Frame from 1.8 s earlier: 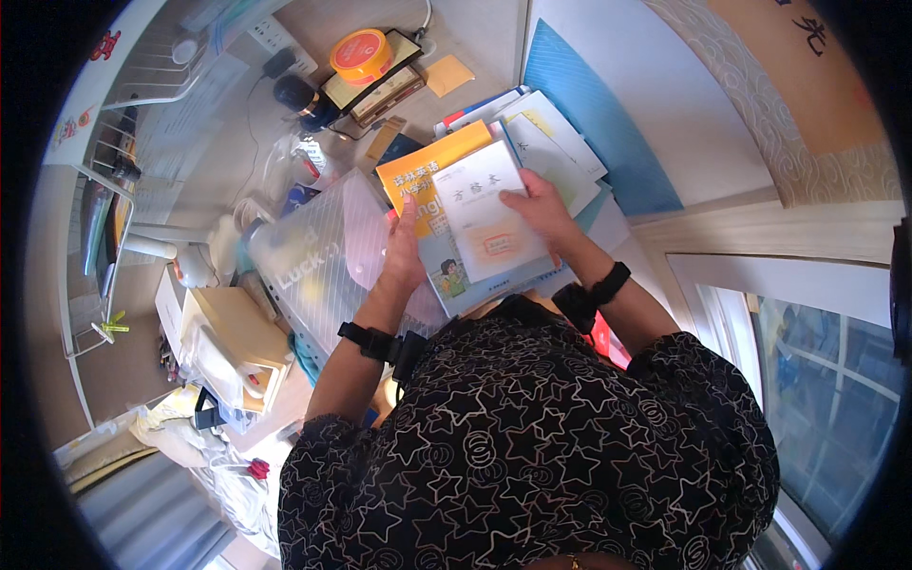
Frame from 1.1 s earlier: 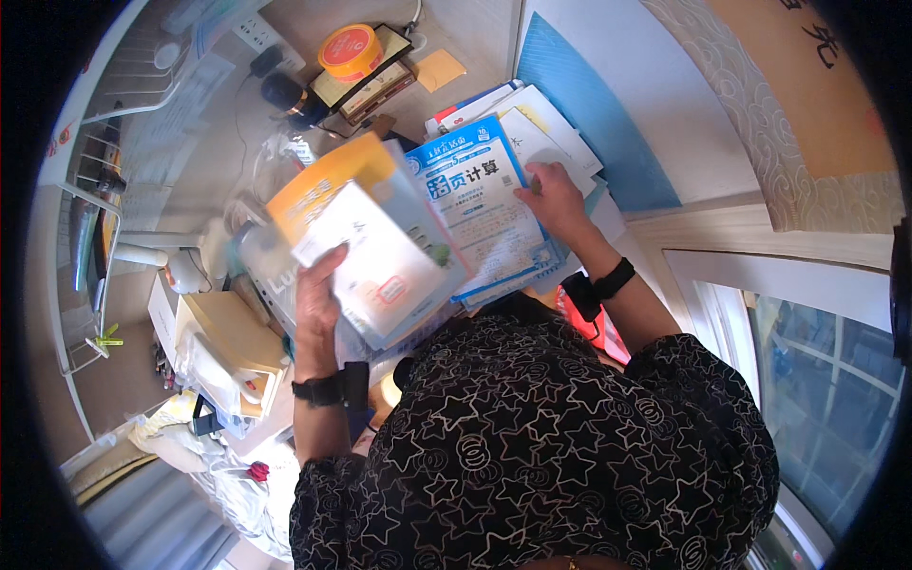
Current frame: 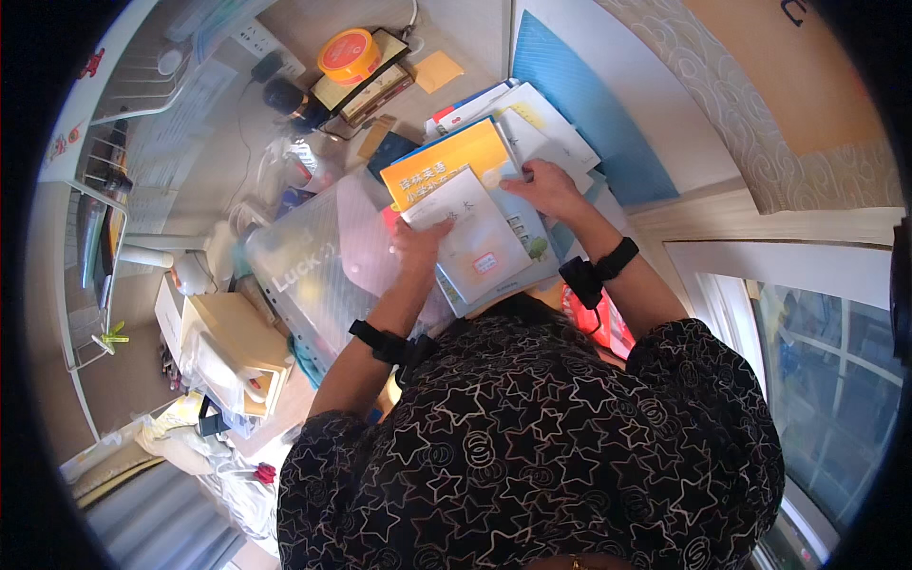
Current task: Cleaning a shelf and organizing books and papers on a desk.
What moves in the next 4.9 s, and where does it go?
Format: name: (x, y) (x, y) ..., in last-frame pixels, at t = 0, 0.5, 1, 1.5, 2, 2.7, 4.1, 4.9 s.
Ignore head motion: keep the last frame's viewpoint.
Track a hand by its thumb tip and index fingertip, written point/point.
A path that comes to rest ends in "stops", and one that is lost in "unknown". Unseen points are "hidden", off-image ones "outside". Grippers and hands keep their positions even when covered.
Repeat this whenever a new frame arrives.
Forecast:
small white exercise notebook: (467, 239) (513, 200) (538, 187) (540, 183) (541, 184) (540, 182) (487, 236) (492, 228)
orange English workbook bundle: (470, 207) (502, 174) (520, 157) (525, 154) (528, 155) (529, 155) (494, 212) (496, 212)
blue and white math workbook stack: (463, 130) (465, 99) (474, 109) (484, 102) (484, 99) (484, 95) (464, 138) (477, 134)
pile of loose white papers: (544, 131) (544, 131) (544, 131) (544, 131) (544, 131) (428, 145) (417, 182) (419, 183)
left hand: (446, 225)/(427, 210) (484, 193)/(469, 182) (513, 188)/(479, 197) (501, 166)/(496, 175) (509, 172)/(498, 174) (508, 163)/(517, 163) (458, 224)/(454, 214) (469, 220)/(466, 204)
right hand: (503, 186)/(521, 179) (531, 141)/(541, 132) (541, 139)/(573, 122) (574, 150)/(589, 138) (572, 156)/(588, 139) (571, 153)/(586, 139) (533, 205)/(529, 216) (545, 209)/(537, 209)

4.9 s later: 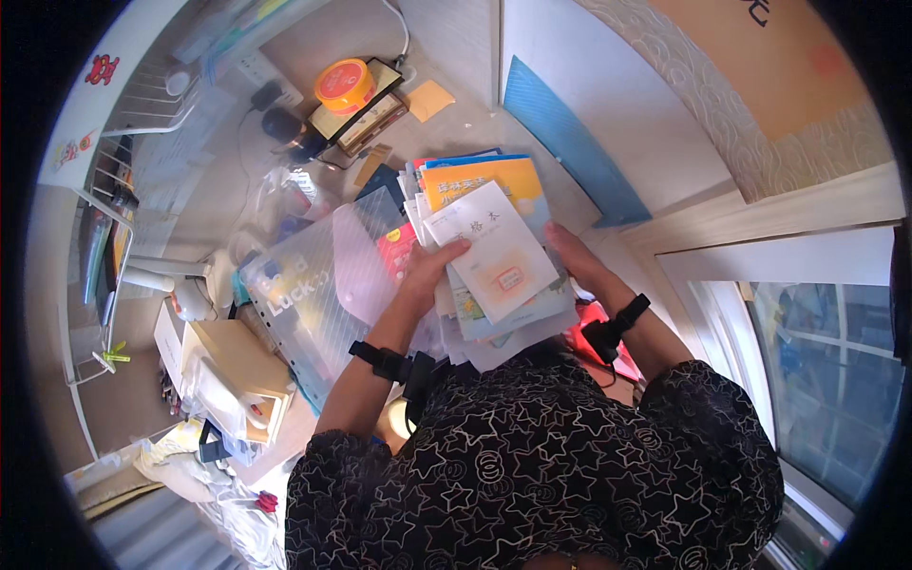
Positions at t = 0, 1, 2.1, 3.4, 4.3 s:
small white exercise notebook: (489, 251) hidden hidden (495, 226) hidden
orange English workbook bundle: (492, 235) (543, 259) (518, 241) (510, 188) (519, 266)
blue and white math workbook stack: (470, 160) (541, 234) (514, 222) (501, 125) (515, 240)
pile of loose white papers: (419, 207) (539, 130) (528, 149) (489, 68) (491, 161)
left hand: (466, 244)/(462, 229) (465, 294)/(451, 234) (474, 269)/(442, 194) (480, 223)/(467, 184) (481, 321)/(475, 276)
right hand: (539, 230)/(531, 230) (575, 253)/(567, 205) (594, 195)/(574, 176) (570, 159)/(543, 160) (592, 174)/(564, 167)

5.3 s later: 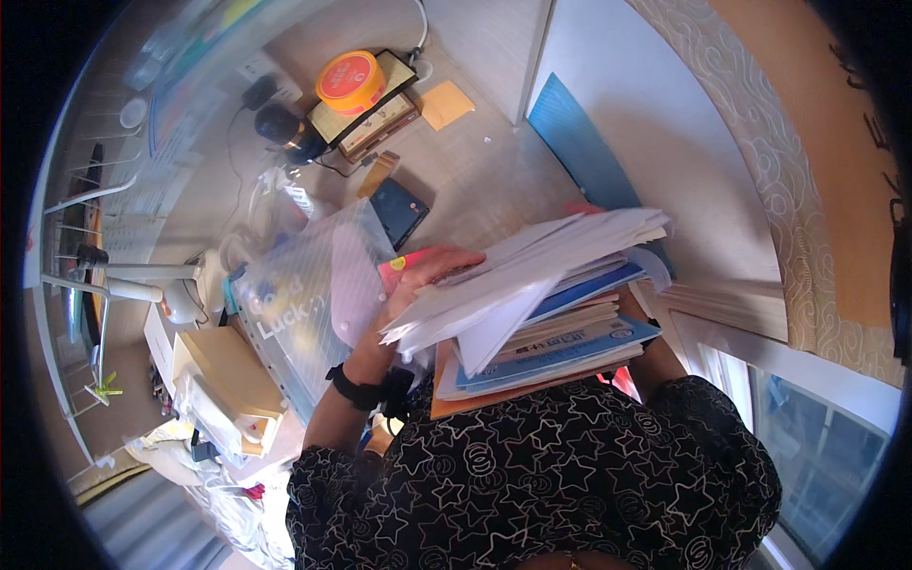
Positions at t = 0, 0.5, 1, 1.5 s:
orange English workbook bundle: (520, 390) (521, 391) (524, 390) (525, 353)
blue and white math workbook stack: (553, 351) (546, 355) (546, 353) (501, 251)
pile of loose white papers: (520, 274) (528, 238) (519, 143) (489, 117)
left hand: (468, 306)/(478, 260) (471, 347)/(465, 249) (434, 266)/(449, 249) (433, 251)/(456, 249)
right hand: (623, 210)/(576, 223) (605, 217)/(578, 191) (580, 198)/(565, 173) (552, 142)/(527, 158)

